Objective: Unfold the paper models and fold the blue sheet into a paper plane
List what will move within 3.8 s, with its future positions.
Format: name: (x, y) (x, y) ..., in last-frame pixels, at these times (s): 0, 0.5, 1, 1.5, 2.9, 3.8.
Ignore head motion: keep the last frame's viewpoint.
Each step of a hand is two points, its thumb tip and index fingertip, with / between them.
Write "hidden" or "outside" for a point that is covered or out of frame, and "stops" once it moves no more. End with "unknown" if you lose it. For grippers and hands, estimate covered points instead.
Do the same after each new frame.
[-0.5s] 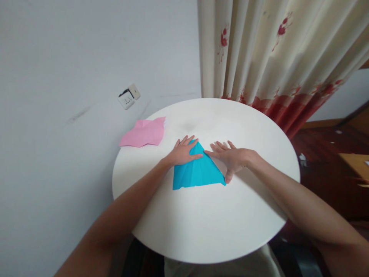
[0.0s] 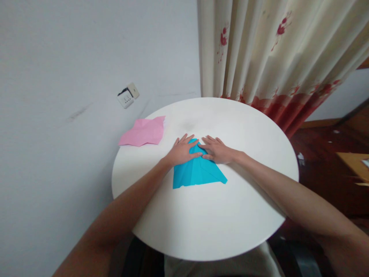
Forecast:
left hand: (202, 154)/(199, 141) (198, 148)/(198, 139) (197, 147)/(198, 139) (199, 149)/(199, 139) (190, 143)/(191, 141) unknown

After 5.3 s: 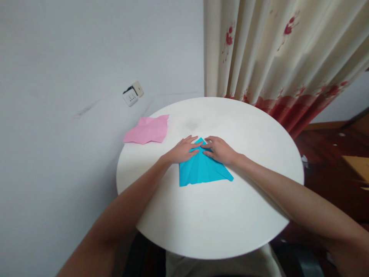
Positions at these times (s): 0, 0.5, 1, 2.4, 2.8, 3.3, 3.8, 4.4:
left hand: (199, 151)/(203, 144) (197, 145)/(196, 140) (199, 145)/(201, 146) (204, 167)/(205, 142) (204, 157)/(203, 140) (204, 161)/(206, 143) (203, 169)/(205, 142) (196, 183)/(205, 148)

